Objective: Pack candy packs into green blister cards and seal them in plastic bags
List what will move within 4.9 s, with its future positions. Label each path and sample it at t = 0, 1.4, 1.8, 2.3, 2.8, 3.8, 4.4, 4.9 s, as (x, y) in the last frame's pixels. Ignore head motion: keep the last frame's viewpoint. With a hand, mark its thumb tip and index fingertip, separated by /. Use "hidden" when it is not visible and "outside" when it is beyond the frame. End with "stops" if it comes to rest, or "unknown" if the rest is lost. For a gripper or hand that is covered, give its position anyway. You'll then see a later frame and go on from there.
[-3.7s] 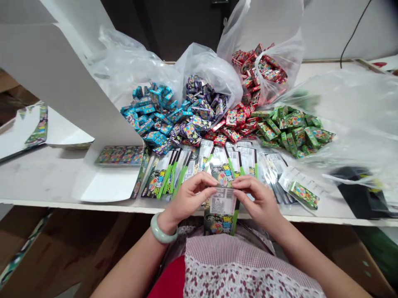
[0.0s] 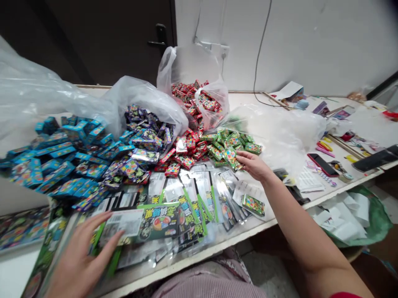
green printed card in clear sleeve: (146, 225) (146, 225) (154, 221) (153, 228) (159, 227) (155, 221) (135, 223) (141, 223)
green candy pack: (232, 157) (202, 193) (187, 211) (186, 211) (190, 211) hidden hidden hidden
red candy pack: hidden hidden hidden hidden hidden hidden (182, 161) (191, 197)
left hand: (125, 232)/(123, 209) (146, 246)/(146, 208) (150, 246)/(149, 205) (148, 259)/(146, 212) (155, 258)/(154, 210) (155, 246)/(148, 208) (135, 246)/(124, 211) (136, 248)/(128, 213)
right hand: (236, 157)/(233, 154) (203, 205)/(195, 187) (196, 231)/(175, 207) (194, 227)/(176, 207) (197, 225)/(176, 206) (178, 223)/(167, 210) (183, 165)/(185, 161) (192, 184)/(187, 176)

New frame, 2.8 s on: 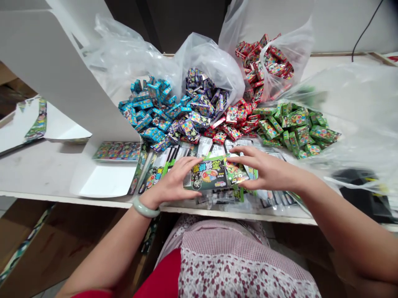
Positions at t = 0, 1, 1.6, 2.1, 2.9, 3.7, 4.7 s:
green printed card in clear sleeve: (207, 175) (203, 170) (189, 166) (193, 168) (200, 178) (197, 178) (180, 171)
red candy pack: hidden hidden (228, 129) (233, 162) (227, 172) (224, 172) hidden
left hand: (201, 194)/(205, 160) (201, 187)/(200, 158) (187, 181)/(184, 154) (188, 183)/(185, 157) (194, 196)/(196, 163) (192, 196)/(194, 165) (180, 190)/(174, 160)
right hand: (240, 184)/(225, 162) (223, 177)/(215, 164) (228, 133)/(231, 130) (236, 151)/(233, 143) (237, 181)/(216, 166) (233, 180)/(215, 163) (205, 153)/(200, 145)

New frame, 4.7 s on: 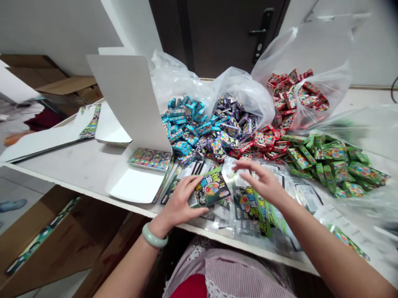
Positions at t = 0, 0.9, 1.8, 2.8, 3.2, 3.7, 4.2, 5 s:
green printed card in clear sleeve: (210, 188) (204, 187) (222, 199) (198, 200) (179, 201) (188, 196) (204, 195) (226, 203)
purple candy pack: hidden (248, 185) (252, 200) hidden hidden hidden hidden hidden
blue candy pack: hidden hidden hidden hidden (179, 147) (226, 164) (248, 185) (258, 202)
left hand: (207, 207)/(206, 176) (200, 204)/(198, 176) (216, 220)/(220, 186) (194, 227)/(191, 188) (179, 227)/(171, 190) (187, 216)/(182, 185) (200, 213)/(200, 183) (218, 223)/(223, 189)
right hand: (237, 174)/(232, 165) (251, 179)/(250, 164) (254, 212)/(241, 187) (202, 163)/(200, 161) (184, 152)/(182, 144) (233, 169)/(229, 164) (261, 183)/(255, 181) (266, 220)/(251, 195)

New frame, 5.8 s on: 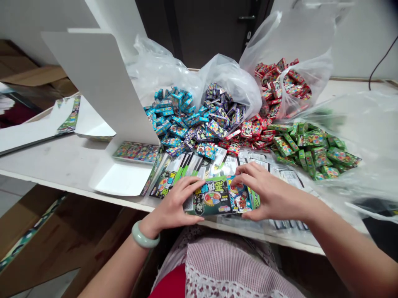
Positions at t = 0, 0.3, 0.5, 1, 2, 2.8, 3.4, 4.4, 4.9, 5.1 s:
green printed card in clear sleeve: (210, 197) (213, 197) (212, 188) (221, 217) (216, 222) (215, 226) (217, 226) (232, 213) stops
blue candy pack: (239, 195) (242, 196) (233, 181) (233, 186) (221, 191) (220, 196) (223, 198) hidden hidden hidden
left hand: (202, 218)/(206, 182) (204, 217)/(208, 182) (206, 209)/(205, 175) (215, 208)/(213, 186) (209, 207)/(209, 189) (217, 193)/(215, 195) (215, 196)/(220, 198) (216, 188)/(217, 186) (212, 183)/(212, 181) (213, 185)/(215, 182)
right hand: (245, 212)/(234, 188) (239, 215)/(227, 184) (231, 200)/(228, 173) (233, 196)/(225, 181) (233, 198)/(231, 195) (226, 194)/(230, 196) (235, 198)/(232, 202) (281, 188)/(277, 180) (345, 211)/(340, 209) (346, 213)/(341, 214)

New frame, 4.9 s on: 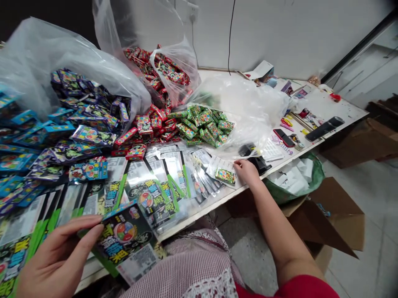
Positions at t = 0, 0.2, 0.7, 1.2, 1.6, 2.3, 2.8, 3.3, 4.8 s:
green printed card in clear sleeve: (129, 244) (131, 243) (150, 238) (148, 240) (151, 238) outside outside outside outside
green printed card in clear sleeve: hidden hidden hidden hidden hidden (151, 207) (151, 207) (151, 211) (109, 199)
left hand: (98, 221)/(96, 220) (99, 225)/(98, 219) (116, 223)/(115, 222) (110, 226)/(112, 226) (120, 222)/(111, 221) outside outside (140, 247)/(152, 219) (82, 214)/(100, 195)
right hand: (236, 165)/(234, 165) (236, 167)/(235, 168) (187, 190)/(190, 189) (113, 218)/(123, 216) (114, 216)/(122, 211) (124, 211)/(130, 206) (150, 180)/(149, 176) (142, 185)/(146, 170) (106, 184)/(110, 189)

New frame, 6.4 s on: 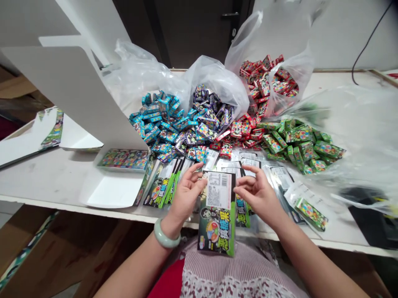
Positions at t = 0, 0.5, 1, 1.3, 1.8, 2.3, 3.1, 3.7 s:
green printed card in clear sleeve: (217, 212) (215, 220) (212, 225) (208, 228) (211, 226) (219, 223) (222, 222) (225, 222)
left hand: (207, 180)/(203, 166) (208, 187)/(210, 191) (209, 192)/(207, 191) (204, 196)/(203, 200) (207, 199)/(207, 199) (210, 193)/(212, 191) unknown
right hand: (234, 193)/(240, 173) (234, 192)/(234, 196) (225, 195)/(226, 193) (222, 198)/(223, 202) (228, 202)/(225, 199) (231, 199)/(229, 198) (325, 198)/(321, 198) (290, 197)/(292, 202)

